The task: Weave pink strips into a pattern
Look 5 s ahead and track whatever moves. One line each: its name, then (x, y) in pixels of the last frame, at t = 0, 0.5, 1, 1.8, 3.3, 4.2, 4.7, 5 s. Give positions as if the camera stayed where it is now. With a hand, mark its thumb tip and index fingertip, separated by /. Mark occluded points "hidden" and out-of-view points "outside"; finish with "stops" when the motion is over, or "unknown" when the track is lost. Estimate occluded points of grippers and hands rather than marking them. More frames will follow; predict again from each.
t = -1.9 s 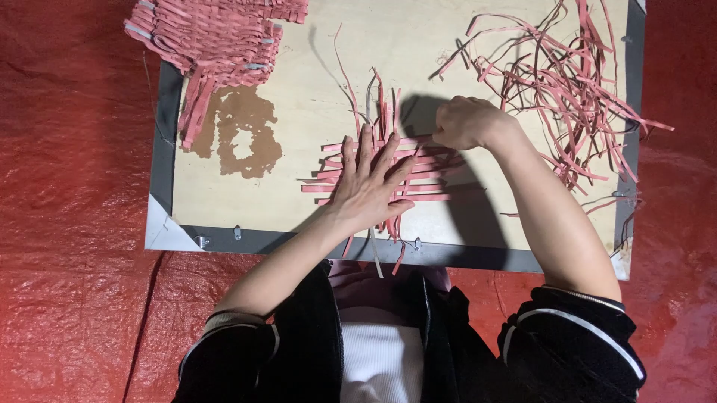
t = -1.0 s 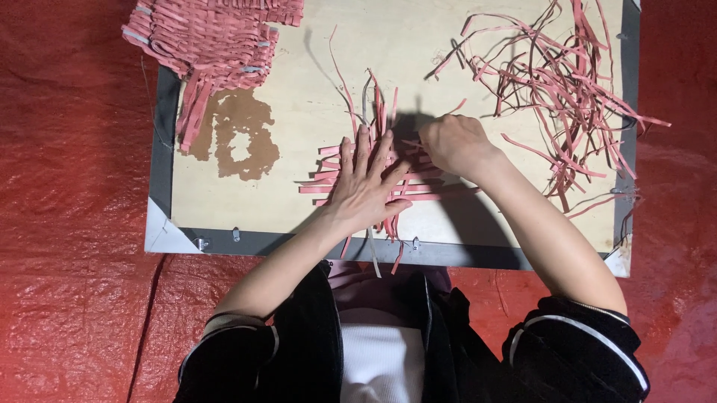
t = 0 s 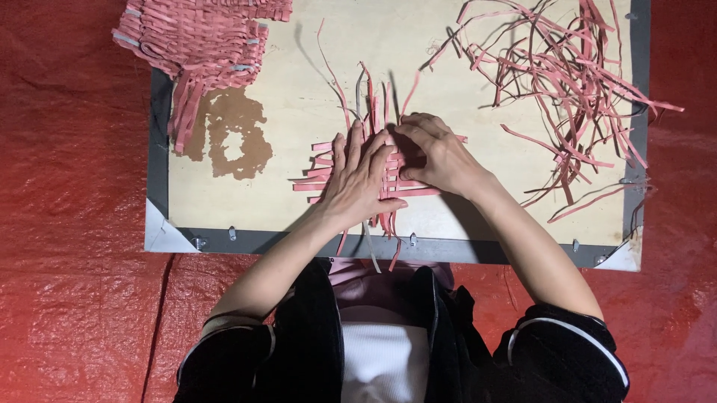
left hand: (402, 205)/(389, 147) (401, 207)/(389, 148) (403, 221)/(391, 148) (351, 207)/(343, 154) (356, 199)/(349, 171) (353, 199)/(347, 154) (352, 199)/(349, 157) (354, 200)/(355, 155)
right hand: (403, 176)/(396, 130) (397, 179)/(388, 136) (395, 181)/(394, 154) (391, 180)/(392, 157) (392, 182)/(396, 170) stops

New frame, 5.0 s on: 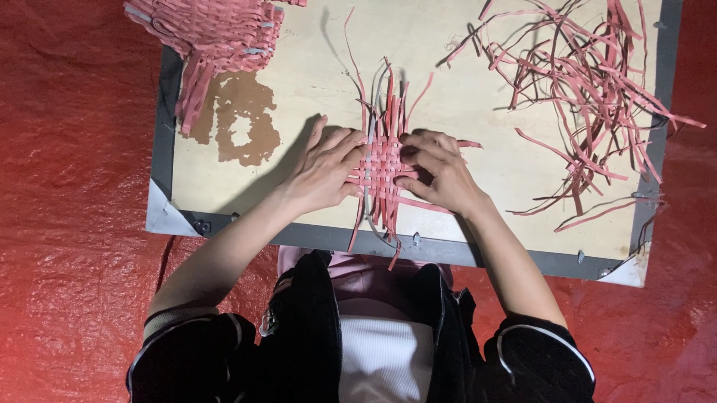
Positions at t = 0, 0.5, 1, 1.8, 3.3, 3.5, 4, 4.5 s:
left hand: (361, 195)/(365, 150) (360, 196)/(372, 143) (359, 197)/(374, 140) (360, 193)/(369, 145) (362, 192)/(368, 159) (363, 191)/(362, 167) (371, 191)/(365, 165) (372, 190)/(363, 160)
right hand: (397, 182)/(406, 163) (392, 184)/(400, 163) (389, 186)/(386, 148) (399, 218)/(383, 150) (400, 197)/(398, 161) (403, 197)/(409, 173) (404, 195)/(415, 172) (406, 197)/(418, 167)

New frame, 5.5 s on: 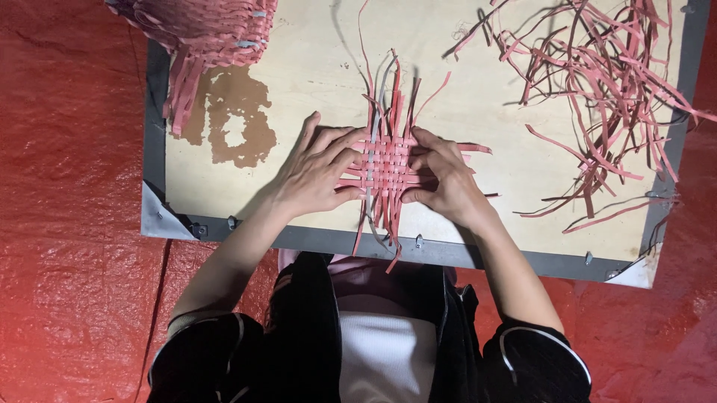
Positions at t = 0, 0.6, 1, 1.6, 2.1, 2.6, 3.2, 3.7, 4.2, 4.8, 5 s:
left hand: (366, 194)/(355, 161) (365, 196)/(359, 156) (363, 198)/(358, 146) (362, 202)/(358, 150) (361, 196)/(366, 135) (361, 194)/(373, 133) (362, 192)/(380, 135) (362, 194)/(374, 141) (362, 193)/(382, 147) (361, 192)/(383, 141) (362, 193)/(384, 138)
right hand: (401, 202)/(413, 168) (402, 203)/(413, 162) (400, 204)/(416, 152) (401, 205)/(413, 153) (403, 206)/(401, 137) (401, 202)/(397, 139) (398, 200)/(402, 147) (396, 200)/(400, 147) (396, 200)/(403, 144) (398, 199)/(393, 135) (403, 201)/(395, 133)

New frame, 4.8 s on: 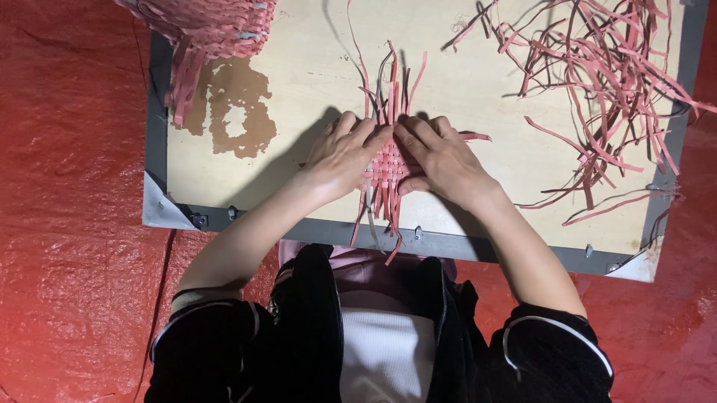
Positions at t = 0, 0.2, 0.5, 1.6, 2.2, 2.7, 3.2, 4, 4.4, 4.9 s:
left hand: (363, 186)/(385, 134) (364, 186)/(385, 132) (364, 185)/(385, 135) (367, 184)/(388, 131) (366, 188)/(377, 118) (363, 186)/(366, 137) (368, 187)/(367, 143) (370, 189)/(364, 160) (366, 187)/(362, 156) (360, 170)/(360, 155)
right hand: (400, 192)/(395, 128) (405, 194)/(397, 126) (405, 195)/(401, 127) (399, 191)/(407, 141) (407, 188)/(411, 159) (406, 187)/(409, 158) (403, 189)/(408, 158) (403, 189)/(412, 159) stops

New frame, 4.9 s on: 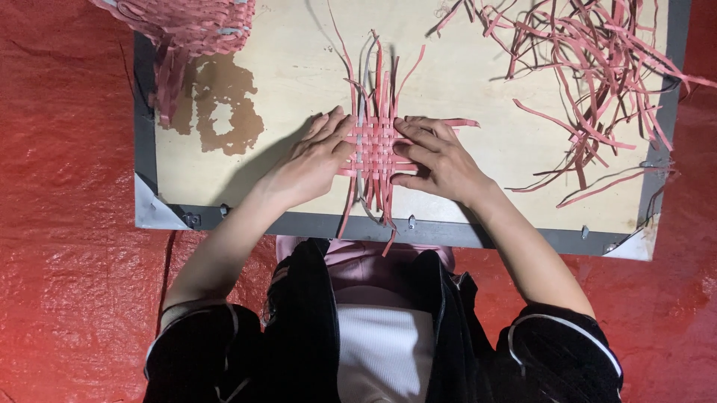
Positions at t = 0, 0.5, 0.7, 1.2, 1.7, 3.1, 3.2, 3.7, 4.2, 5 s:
tangled pile of pink strips: (588, 48) (588, 48) (588, 48) (588, 48) (588, 48) (609, 50) (607, 57) (599, 63) (607, 65) (601, 63)
single long pink strip: hidden hidden hidden hidden hidden (671, 78) (698, 74) outside outside outside
left hand: (345, 166)/(344, 151) (379, 155)/(377, 124) (385, 160)/(385, 127) (393, 177)/(395, 128) stops
right hand: (390, 180)/(396, 153) (388, 178)/(396, 151) (388, 178)/(395, 150) (389, 180)/(395, 150) (552, 111)/(571, 90) (661, 80)/(678, 81) (677, 71)/(712, 61) outside/(715, 53) outside outside

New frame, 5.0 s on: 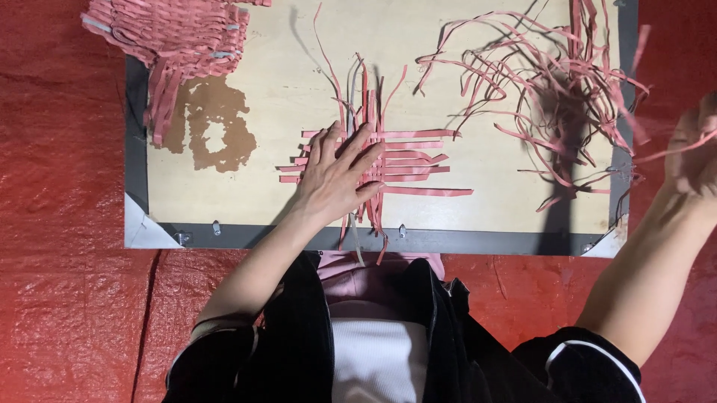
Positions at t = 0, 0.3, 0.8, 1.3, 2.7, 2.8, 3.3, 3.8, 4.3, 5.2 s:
tangled pile of pink strips: (560, 87) (560, 87) (560, 87) (570, 71) (566, 84) stops
single long pink strip: (683, 147) (521, 145) (425, 103) (491, 77) (477, 177) (476, 177) (479, 170) (470, 174) (442, 173) (430, 179)
right hand: outside (524, 164)/(523, 147) (427, 109)/(420, 116) (491, 75)/(482, 85) (477, 174)/(475, 159) (475, 174)/(473, 157) (479, 165)/(479, 153) (468, 173)/(470, 160) (435, 184)/(435, 175) (428, 200)/(428, 191)

